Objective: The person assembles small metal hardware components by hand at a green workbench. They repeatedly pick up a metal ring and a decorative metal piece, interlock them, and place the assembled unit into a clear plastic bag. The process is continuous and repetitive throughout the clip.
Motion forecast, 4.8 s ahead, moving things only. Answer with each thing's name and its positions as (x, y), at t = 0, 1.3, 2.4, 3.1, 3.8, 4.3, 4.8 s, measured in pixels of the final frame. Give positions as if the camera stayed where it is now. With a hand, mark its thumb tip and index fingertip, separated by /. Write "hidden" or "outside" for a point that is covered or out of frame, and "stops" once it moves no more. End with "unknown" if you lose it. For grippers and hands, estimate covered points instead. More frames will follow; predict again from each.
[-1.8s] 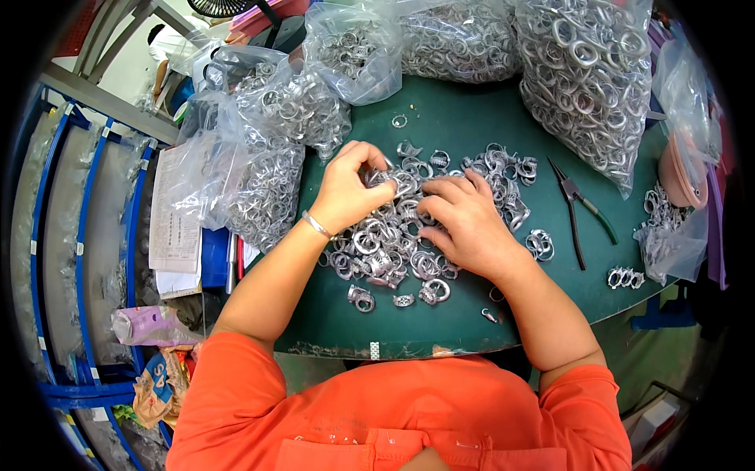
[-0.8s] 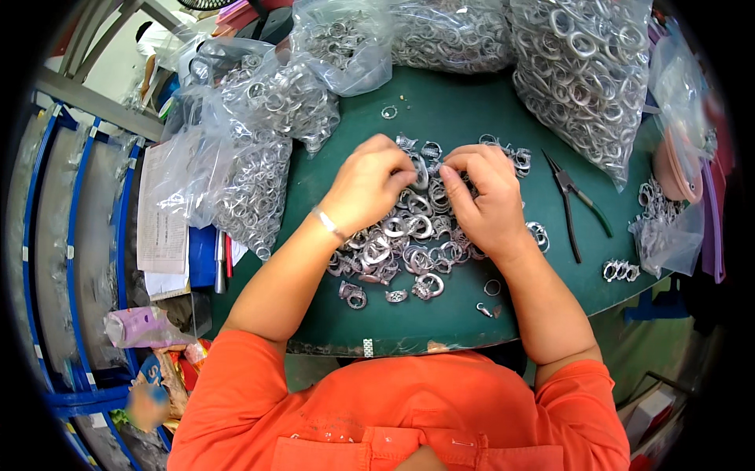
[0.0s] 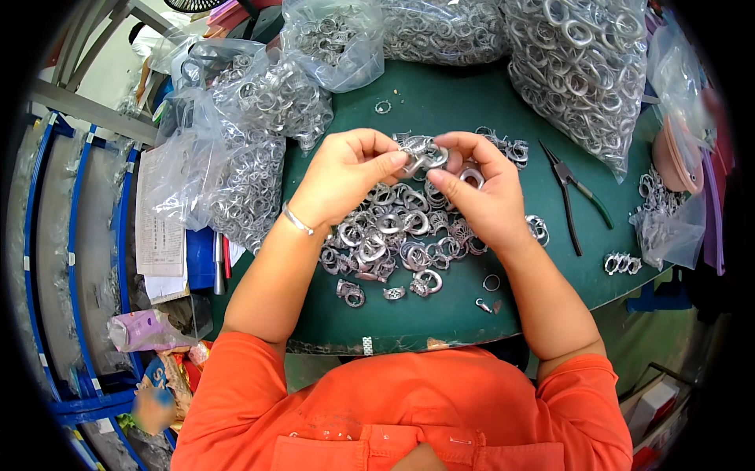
tangled cluster of silver rings: (421, 157) (393, 205) (396, 206) (371, 201) hidden hidden hidden
left hand: (402, 158)/(400, 159) (385, 204)/(377, 197) (377, 197)/(372, 194) (356, 185)/(352, 177) (334, 197)/(327, 185) (363, 228)/(359, 217) (359, 218)/(357, 217)
right hand: (434, 179)/(438, 148) (413, 212)/(412, 191) (411, 221)/(411, 195) (419, 204)/(420, 191) (452, 165)/(430, 149) unknown

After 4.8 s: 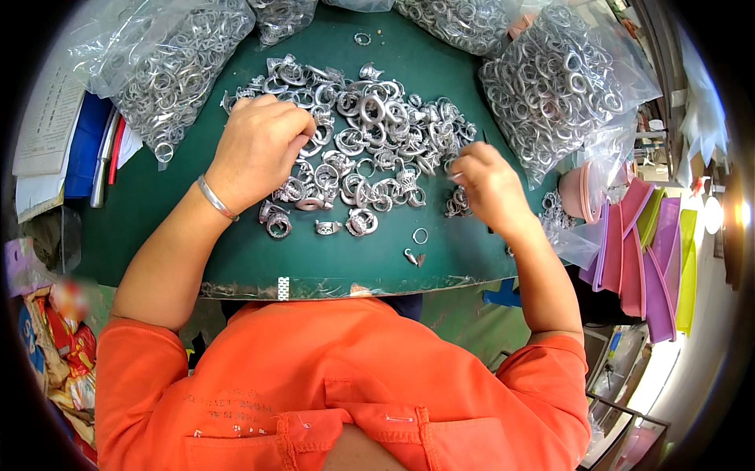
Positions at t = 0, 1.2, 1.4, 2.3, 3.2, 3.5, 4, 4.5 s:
thick plain silver ring: hidden hidden hidden (377, 196) (380, 153) (401, 130) (390, 130) (355, 146)
studded decorative silver ring: hidden hidden hidden hidden (391, 149) (415, 130) (404, 131) (365, 151)
left hand: (300, 136)/(303, 133) (312, 143)/(308, 138) (334, 182)/(329, 164) (347, 181)/(344, 173) outside (348, 9)/outside (372, 136)/(383, 93) (351, 135)/(353, 134)
right hand: (463, 173)/(459, 167) (422, 191)/(416, 158) (424, 177)/(422, 155) (376, 197)/(380, 175) (398, 146)/(385, 135) (413, 125)/(400, 115) (411, 122)/(397, 112) (369, 167)/(373, 133)

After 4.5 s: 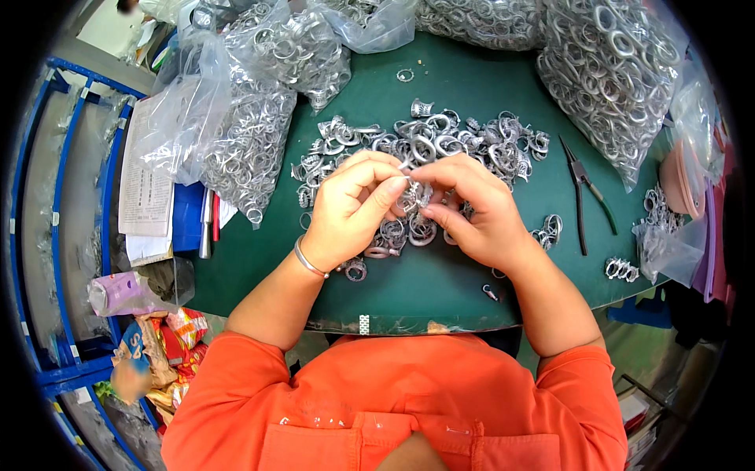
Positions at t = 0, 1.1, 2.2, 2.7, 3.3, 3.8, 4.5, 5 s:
thick plain silver ring: (407, 192) (410, 216) (407, 202) (411, 198) (413, 198) (406, 194) (412, 199) (410, 201)
left hand: (400, 183)/(406, 180) (405, 193)/(397, 202) (414, 219)/(407, 185) (415, 220)/(415, 184) (415, 218)/(418, 184) (413, 216)/(412, 178) (414, 215)/(422, 177) (412, 221)/(416, 183)

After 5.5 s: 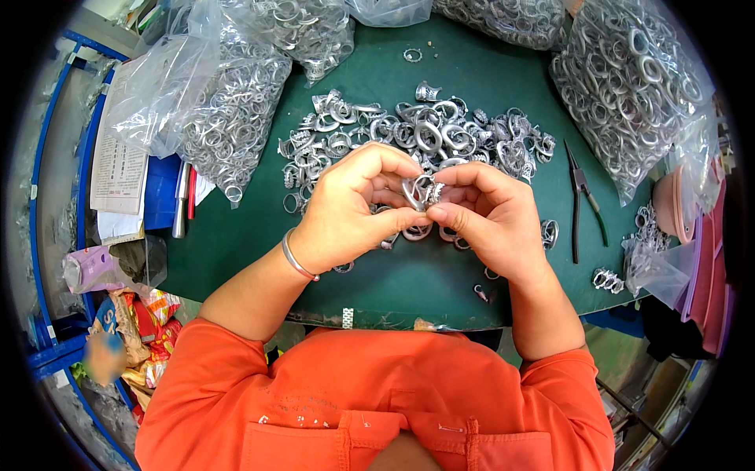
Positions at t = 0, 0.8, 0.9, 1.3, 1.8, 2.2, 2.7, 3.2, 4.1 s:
thick plain silver ring: (413, 193) (417, 203) (415, 201) (415, 198) (407, 215) (359, 164) (386, 162) hidden hidden
studded decorative silver ring: (432, 191) (439, 202) (435, 200) (433, 195) (425, 216) outside hidden hidden hidden
left hand: (419, 216)/(416, 173) (414, 225)/(431, 183) (411, 222)/(429, 182) (409, 207)/(432, 175) (404, 231)/(425, 194) (330, 155)/(355, 144) (349, 138)/(370, 137) (410, 217)/(417, 164) (360, 169)/(366, 153)
right hand: (434, 210)/(430, 182) (442, 214)/(434, 189) (441, 213)/(435, 187) (438, 205)/(431, 186) (438, 213)/(431, 211) outside (403, 172)/(379, 125) unknown

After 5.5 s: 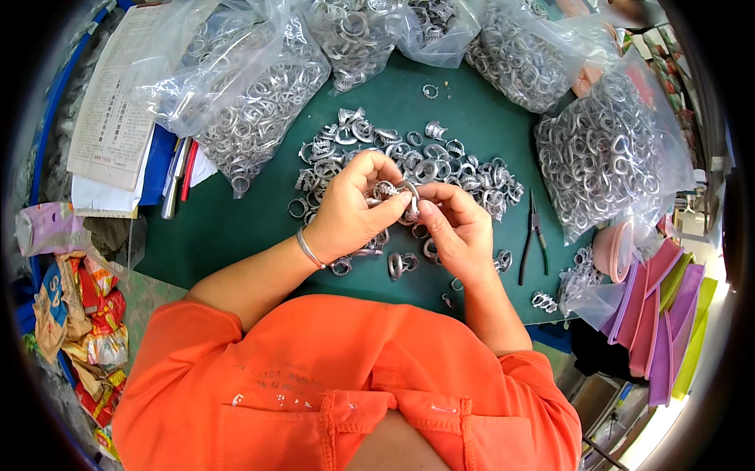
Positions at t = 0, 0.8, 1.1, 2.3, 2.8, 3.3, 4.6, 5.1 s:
bunch of interlocked silver rings: (392, 195) (399, 208) (398, 212) (395, 225) (399, 229) (405, 261) outside hidden
plain silver ring: hidden (422, 207) (423, 211) (420, 211) (432, 235) (427, 264) (434, 248) (452, 245)
left hand: (405, 198)/(400, 178) (405, 205)/(411, 197) (405, 209)/(410, 203) (413, 240)/(413, 210) (415, 248)/(414, 222) (422, 282)/(423, 252) outside (427, 124)/(424, 113)
right hand: (421, 205)/(415, 194) (424, 207)/(420, 202) (425, 213)/(422, 206) (427, 214)/(431, 204) (427, 237)/(430, 227) (435, 262)/(432, 260) (450, 246)/(446, 237) (461, 242)/(457, 232)

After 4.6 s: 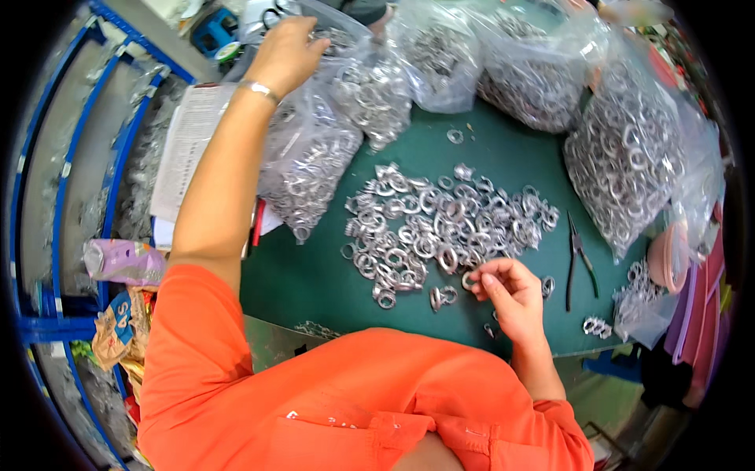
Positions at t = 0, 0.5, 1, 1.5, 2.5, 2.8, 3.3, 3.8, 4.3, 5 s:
plain silver ring: (471, 280) (486, 276) hidden hidden hidden hidden hidden hidden hidden hidden
wide ornate silver ring: (464, 172) (464, 171) (444, 67) hidden hidden hidden hidden hidden hidden hidden
linked thick silver rings: hidden hidden hidden hidden (446, 232) (444, 229) (437, 246) (424, 242) (434, 257) (435, 236)
small decorative silver ring: hidden hidden hidden hidden (456, 241) (450, 238) (453, 249) (454, 247) (456, 255) (476, 233)
left hand: (332, 40)/(321, 23) (461, 168)/(458, 158) (439, 75)/(439, 63) (455, 219)/(452, 197) (448, 235)/(451, 216) (437, 238)/(432, 236) (443, 245)/(447, 236) (429, 235)/(436, 226) (437, 227)/(462, 231) (424, 227)/(445, 217)
right hand: (486, 277)/(481, 269) (495, 272)/(490, 263) (457, 249)/(465, 226) (476, 242)/(481, 231) (462, 238)/(464, 222) (471, 248)/(466, 226) (459, 259)/(465, 255) (466, 244)/(467, 244) (463, 265)/(465, 258) (486, 237)/(479, 220)

